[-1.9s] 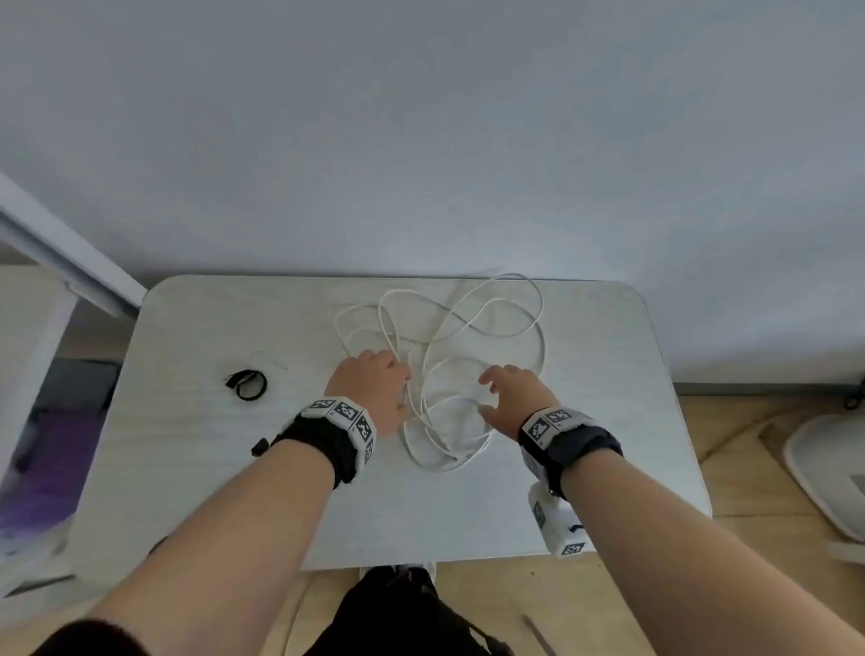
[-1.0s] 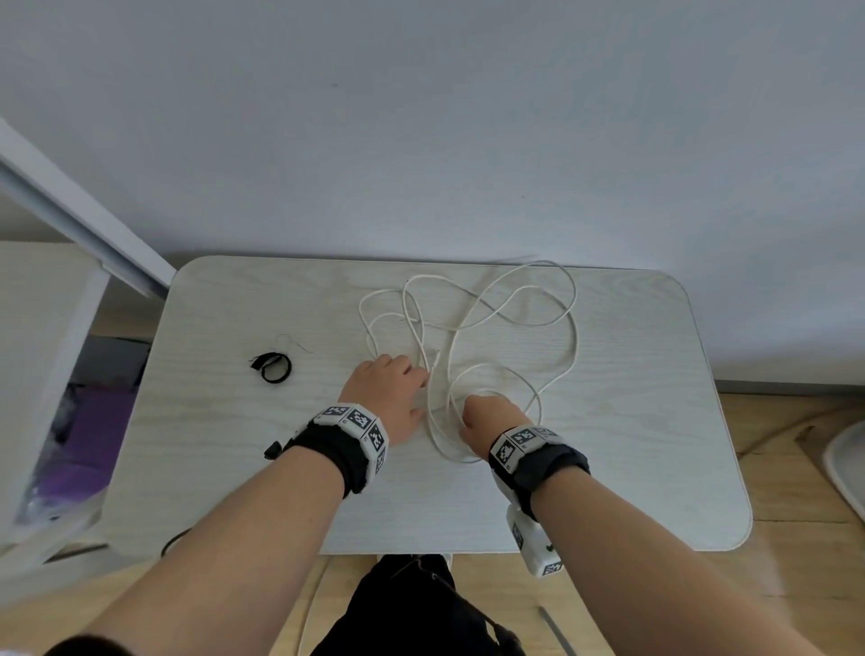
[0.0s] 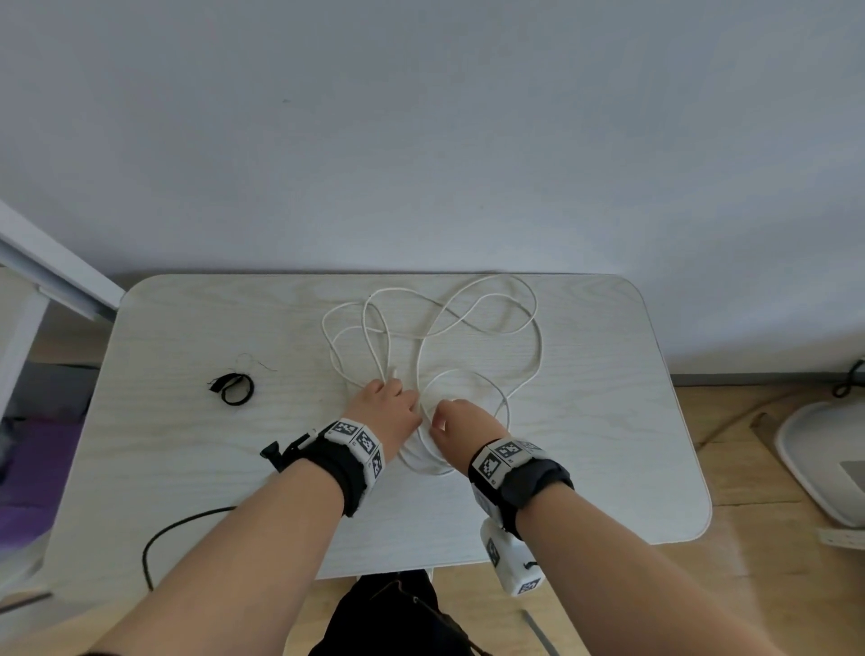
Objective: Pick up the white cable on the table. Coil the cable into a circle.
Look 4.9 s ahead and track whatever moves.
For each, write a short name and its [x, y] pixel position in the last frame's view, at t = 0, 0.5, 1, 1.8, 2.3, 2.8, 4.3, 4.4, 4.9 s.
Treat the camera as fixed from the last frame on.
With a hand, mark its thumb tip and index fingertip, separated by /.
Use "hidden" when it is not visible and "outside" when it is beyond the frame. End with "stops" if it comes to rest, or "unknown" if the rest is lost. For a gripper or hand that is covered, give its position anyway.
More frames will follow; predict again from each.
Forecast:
white cable: [437, 358] [435, 360] [436, 361] outside [390, 23] outside outside outside outside
left hand: [397, 418]/[404, 419] [413, 430]/[415, 428] [409, 191]/[405, 204] unknown
right hand: [437, 421]/[439, 422] [438, 415]/[442, 421] [503, 264]/[499, 292] [528, 143]/[519, 158] [540, 125]/[540, 151] unknown

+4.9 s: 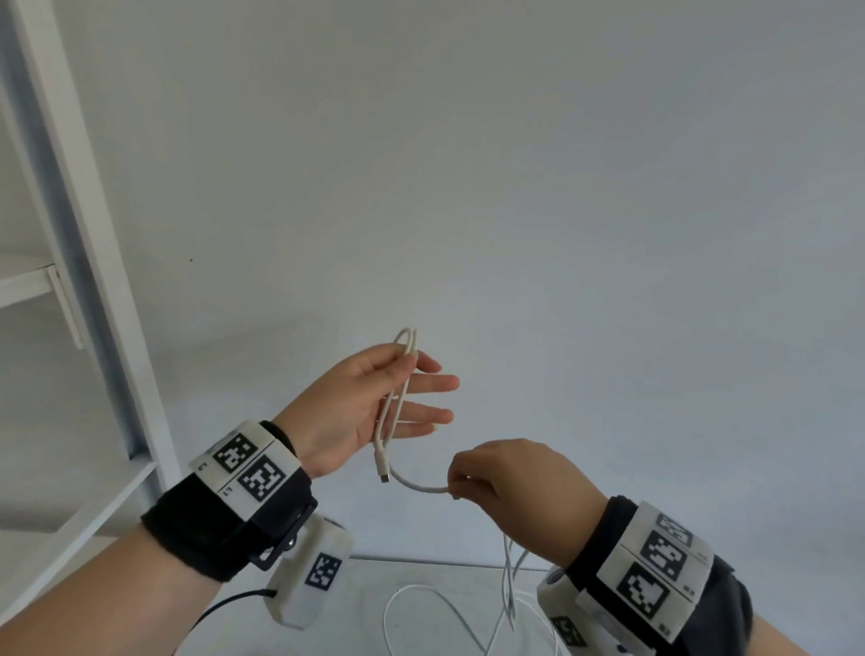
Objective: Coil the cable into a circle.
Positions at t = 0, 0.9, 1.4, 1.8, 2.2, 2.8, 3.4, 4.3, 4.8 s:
white cable: [403, 426] [450, 447] [365, 343] [355, 365] [387, 395] [401, 420] [439, 462] [334, 344] [356, 375]
left hand: [417, 357]/[438, 376] [441, 380]/[437, 422] [320, 295]/[347, 312] [307, 304]/[313, 325] [371, 327]/[379, 349] [424, 379]/[433, 404] [449, 401]/[454, 452] [287, 281]/[303, 301] [322, 320]/[345, 344]
right hand: [449, 476]/[447, 486] [478, 391]/[511, 392] [546, 429]/[546, 448] [557, 426]/[553, 436] [510, 448]/[508, 459] [441, 469]/[429, 475] [459, 417]/[503, 396] [538, 481]/[537, 495] [508, 492]/[512, 506]

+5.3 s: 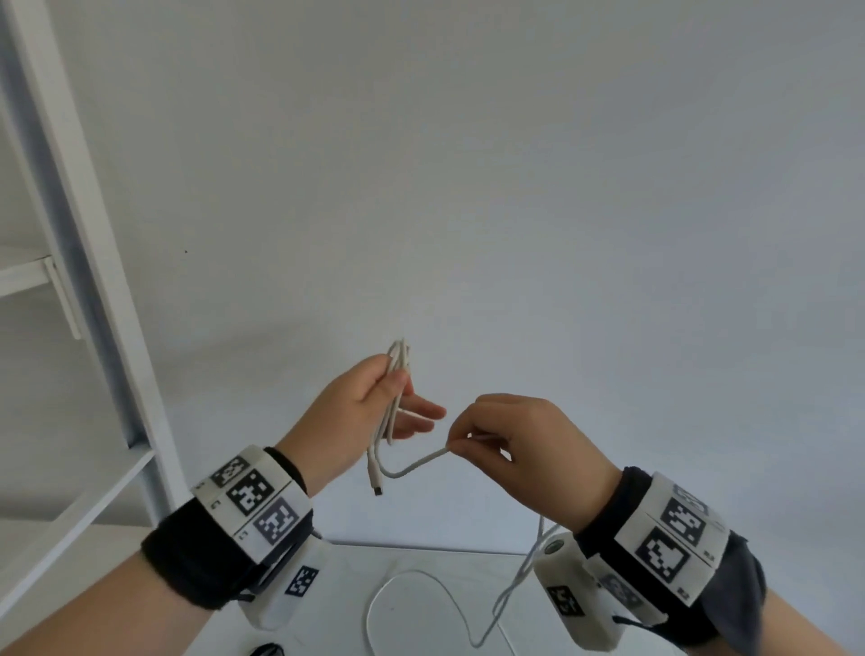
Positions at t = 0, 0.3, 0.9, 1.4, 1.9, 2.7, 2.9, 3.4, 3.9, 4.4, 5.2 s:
white cable: [392, 403] [418, 436] [424, 442] [350, 344] [351, 350] [401, 411] [418, 441] [434, 459] [368, 357] [380, 366] [435, 463]
left hand: [402, 364]/[412, 397] [435, 395]/[437, 432] [398, 361]/[385, 417] [284, 264]/[290, 317] [305, 286]/[323, 324] [416, 384]/[424, 402] [431, 405]/[437, 434] [424, 398]/[426, 445] [314, 279]/[327, 324] [360, 324]/[381, 345] [445, 423]/[442, 456]
right hand: [452, 441]/[450, 449] [444, 403]/[446, 408] [482, 390]/[512, 412] [517, 457]/[522, 472] [527, 464]/[533, 476] [473, 404]/[455, 407] [462, 386]/[447, 387] [461, 390]/[484, 394] [521, 459]/[525, 474] [478, 481]/[479, 492] [438, 428]/[467, 411]

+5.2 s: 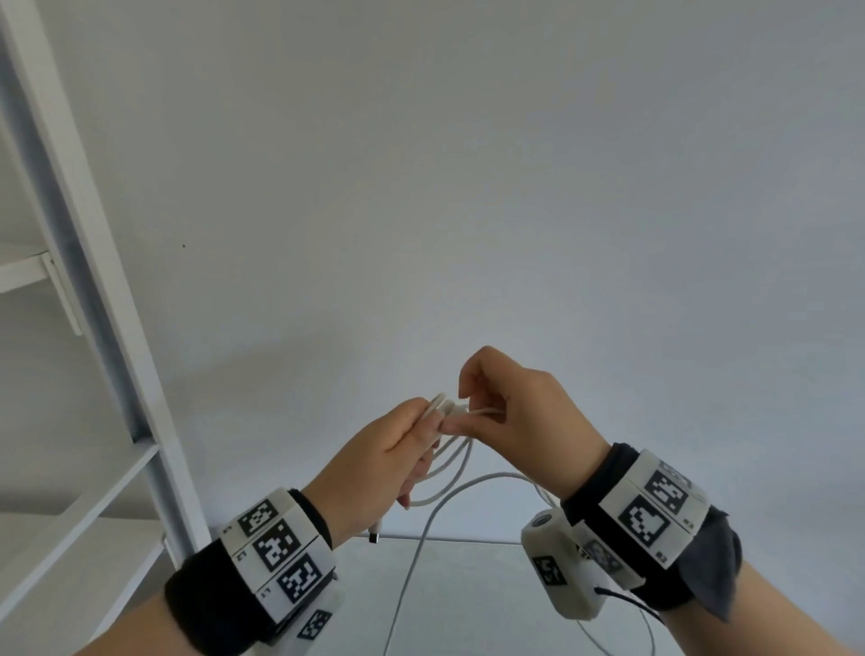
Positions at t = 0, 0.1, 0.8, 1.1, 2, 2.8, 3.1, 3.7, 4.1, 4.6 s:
white cable: [435, 453] [438, 467] [361, 379] [345, 365] [378, 384] [424, 478] [439, 480] [365, 364] [334, 361] [352, 371]
left hand: [445, 414]/[442, 446] [438, 415]/[439, 456] [311, 304]/[317, 349] [282, 294]/[297, 333] [386, 364]/[403, 371] [427, 419]/[423, 460] [420, 388]/[415, 447] [300, 304]/[313, 332] [278, 305]/[298, 331] [348, 333]/[370, 342]
right hand: [438, 419]/[467, 401] [436, 425]/[475, 400] [522, 423]/[523, 443] [533, 436]/[521, 447] [436, 490]/[404, 496] [439, 414]/[450, 407] [450, 408]/[487, 410] [491, 445]/[497, 461] [515, 470]/[520, 477] [470, 473]/[462, 477]

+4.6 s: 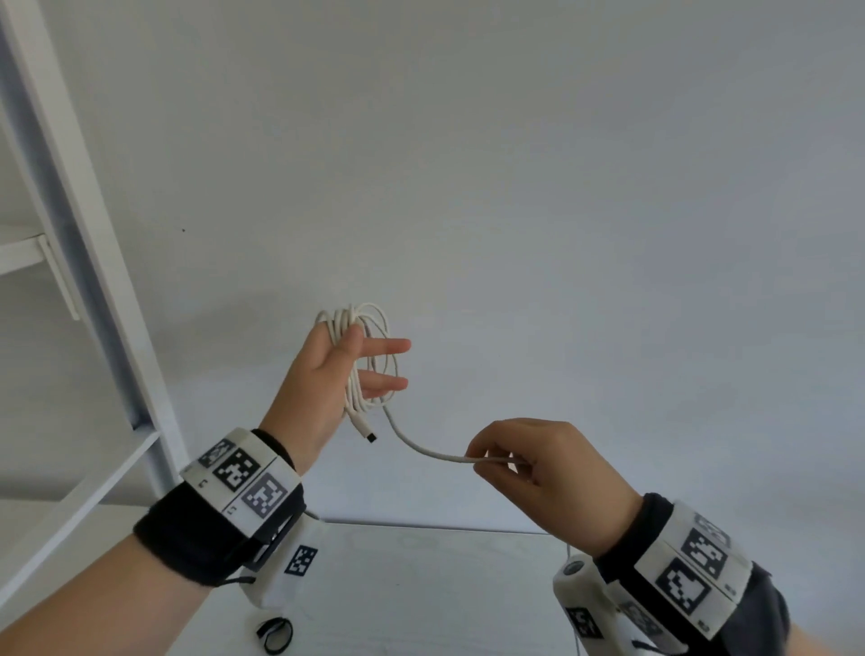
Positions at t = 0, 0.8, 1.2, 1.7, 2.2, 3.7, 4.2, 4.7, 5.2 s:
white cable: [359, 358] [455, 488] [439, 456] [345, 335] [348, 351] [458, 503] [405, 395] [383, 358] [379, 359]
left hand: [355, 321]/[377, 330] [438, 410]/[447, 466] [384, 355]/[400, 420] [268, 265]/[307, 308] [342, 320]/[357, 339] [443, 423]/[440, 483] [345, 317]/[368, 367] [316, 294]/[350, 333] [344, 307]/[359, 339]
right hand: [478, 462]/[471, 466] [444, 412]/[470, 390] [482, 397]/[505, 415] [506, 446]/[505, 453] [472, 484]/[459, 482] [463, 440]/[511, 422] [510, 393]/[521, 415] [503, 435]/[504, 433] [467, 490]/[425, 455]

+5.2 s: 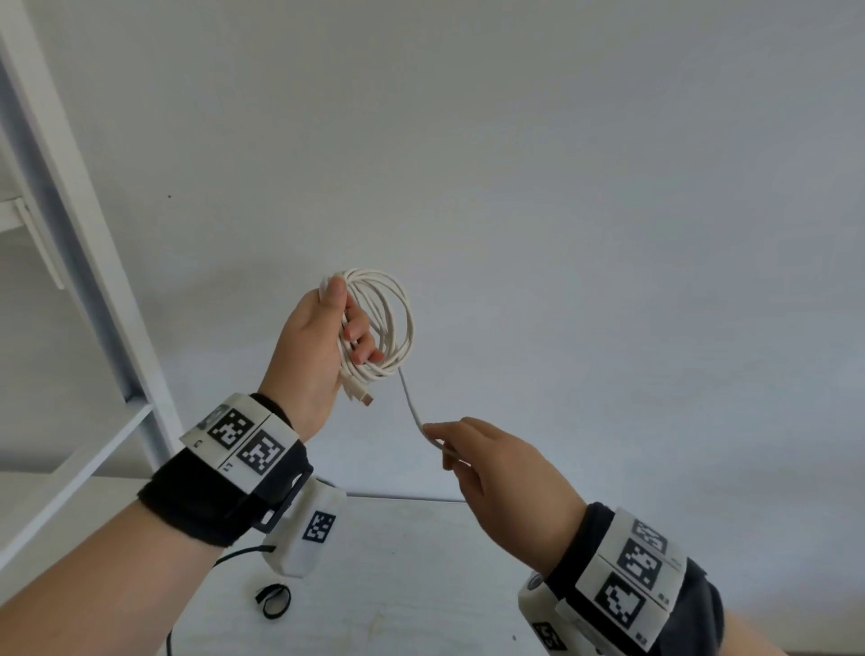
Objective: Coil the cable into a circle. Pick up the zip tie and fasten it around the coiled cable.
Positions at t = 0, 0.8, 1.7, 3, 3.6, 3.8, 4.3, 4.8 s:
white cable: [373, 329] [434, 395] [439, 478] [402, 491] [339, 522] [315, 545] [223, 621] outside
left hand: [337, 274]/[353, 308] [431, 367]/[431, 397] [442, 374]/[449, 469] [416, 395]/[399, 423] [333, 453]/[351, 438] [300, 482]/[316, 470] [205, 565]/[222, 549] [179, 606]/[197, 585]
right hand: [461, 459]/[419, 425] [413, 483]/[369, 483] [433, 424]/[430, 404] [400, 435]/[414, 457] [350, 447]/[351, 478] [322, 468]/[314, 490] [320, 556]/[313, 546] [288, 632]/[291, 606]

